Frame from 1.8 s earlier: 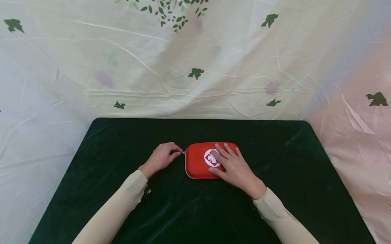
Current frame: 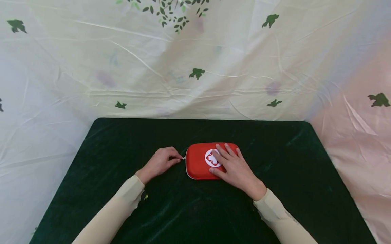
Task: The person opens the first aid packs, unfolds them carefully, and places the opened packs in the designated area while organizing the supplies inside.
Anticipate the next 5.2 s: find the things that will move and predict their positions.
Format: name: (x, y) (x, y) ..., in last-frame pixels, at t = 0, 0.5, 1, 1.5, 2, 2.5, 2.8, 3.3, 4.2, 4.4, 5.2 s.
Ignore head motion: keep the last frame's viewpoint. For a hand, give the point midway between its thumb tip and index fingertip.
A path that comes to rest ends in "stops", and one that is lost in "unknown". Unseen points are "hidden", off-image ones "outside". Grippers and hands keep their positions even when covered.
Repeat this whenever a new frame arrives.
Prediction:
left hand: (182, 160) (182, 163) (182, 166) (182, 171) (182, 174) (184, 178) (185, 181) (189, 186) (188, 180) (191, 165) (203, 148)

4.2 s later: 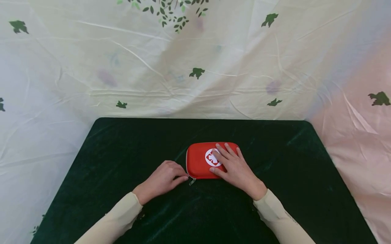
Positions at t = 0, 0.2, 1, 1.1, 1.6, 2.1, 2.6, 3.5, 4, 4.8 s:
red zippered first aid case: (213, 161) (213, 160) (215, 160) (215, 160) (213, 161) (208, 160) (205, 162) stops
left hand: (188, 179) (191, 164) (204, 147) (203, 147) (200, 147) (190, 151) (188, 162) (188, 176) (188, 173) (189, 163)

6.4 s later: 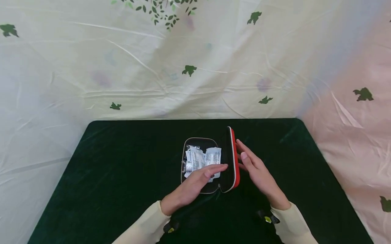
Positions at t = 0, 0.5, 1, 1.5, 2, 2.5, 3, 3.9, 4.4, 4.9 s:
silvery white sachet: (213, 159) (213, 159) (213, 159) (213, 159) (213, 159) (213, 159) (211, 156) (227, 150) (240, 149) (245, 149)
left hand: (219, 166) (196, 159) (191, 150) (192, 158) (195, 157) (206, 164) (208, 168) (213, 164) (218, 172) unknown
right hand: (240, 146) (251, 145) (249, 146) (249, 146) (244, 143) (227, 148) (216, 150) (233, 145) (247, 143) (252, 143)

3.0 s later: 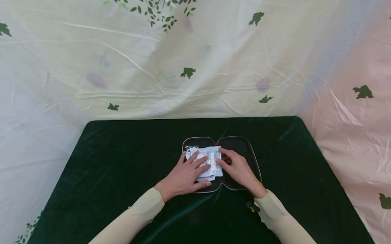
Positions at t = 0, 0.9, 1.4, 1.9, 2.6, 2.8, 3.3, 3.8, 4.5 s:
silvery white sachet: (214, 161) (230, 154) (244, 152) (249, 152) (244, 154) (243, 154) (242, 155) (238, 155) (235, 155)
left hand: (212, 173) (217, 169) (222, 177) unknown
right hand: (219, 154) (236, 148) (251, 145) (255, 146) (249, 147) (248, 147) (247, 148) (243, 148) (242, 149)

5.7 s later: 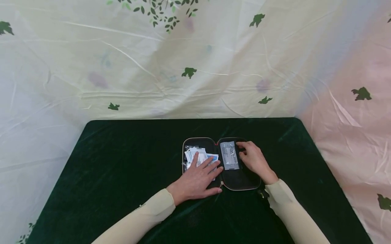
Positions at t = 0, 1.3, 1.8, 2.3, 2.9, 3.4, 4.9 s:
silvery white sachet: (200, 161) (205, 162) (211, 164) (215, 166) (221, 166) (232, 160) (248, 156)
left hand: (223, 179) (203, 175) (207, 178) (211, 179) (214, 180) (217, 180) unknown
right hand: (239, 148) (223, 154) (220, 156) (220, 157) (226, 155) (239, 150) (256, 147)

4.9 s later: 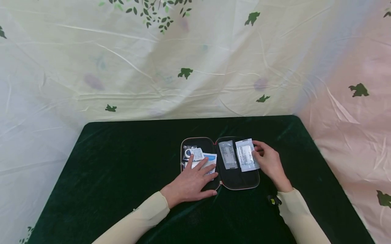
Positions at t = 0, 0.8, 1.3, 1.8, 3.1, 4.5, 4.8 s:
silvery white sachet: (247, 155) (243, 156) (240, 157) (235, 156) (229, 156) stops
right hand: (255, 146) (250, 147) (246, 148) (243, 147) (238, 146) (237, 144) (233, 146)

